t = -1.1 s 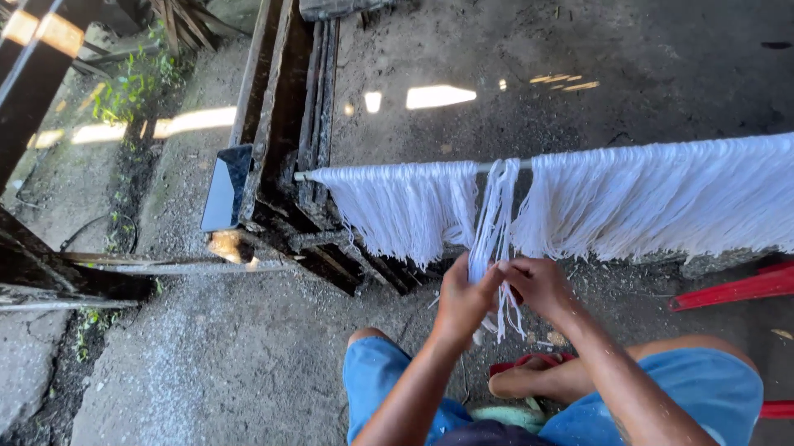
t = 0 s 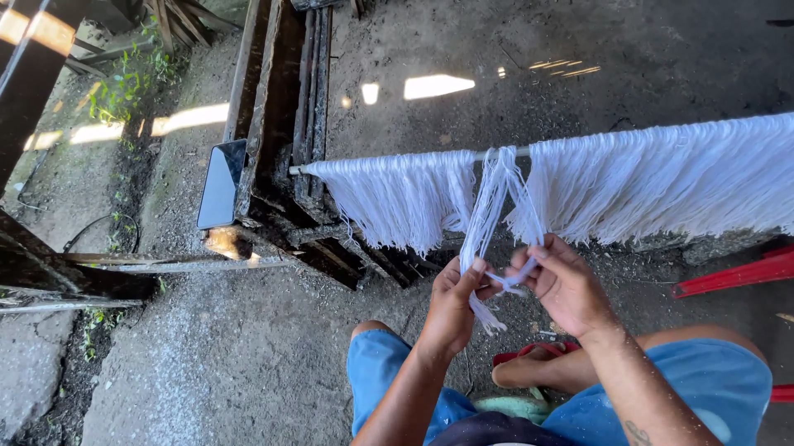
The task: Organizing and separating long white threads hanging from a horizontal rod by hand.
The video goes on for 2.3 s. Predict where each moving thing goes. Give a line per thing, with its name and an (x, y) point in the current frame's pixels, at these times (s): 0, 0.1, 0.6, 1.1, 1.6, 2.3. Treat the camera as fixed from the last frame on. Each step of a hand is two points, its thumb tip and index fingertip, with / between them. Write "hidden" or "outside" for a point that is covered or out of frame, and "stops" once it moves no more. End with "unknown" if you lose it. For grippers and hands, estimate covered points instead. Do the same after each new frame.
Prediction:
left hand: (482, 261)/(486, 267) (480, 264)/(484, 276) (487, 257)/(508, 277) (473, 256)/(477, 268) (483, 262)/(492, 267) (485, 271)/(486, 276)
right hand: (536, 249)/(530, 251) (539, 251)/(535, 256) (493, 242)/(492, 250) (532, 248)/(528, 257) (507, 263)/(513, 265) (487, 297)/(485, 301)

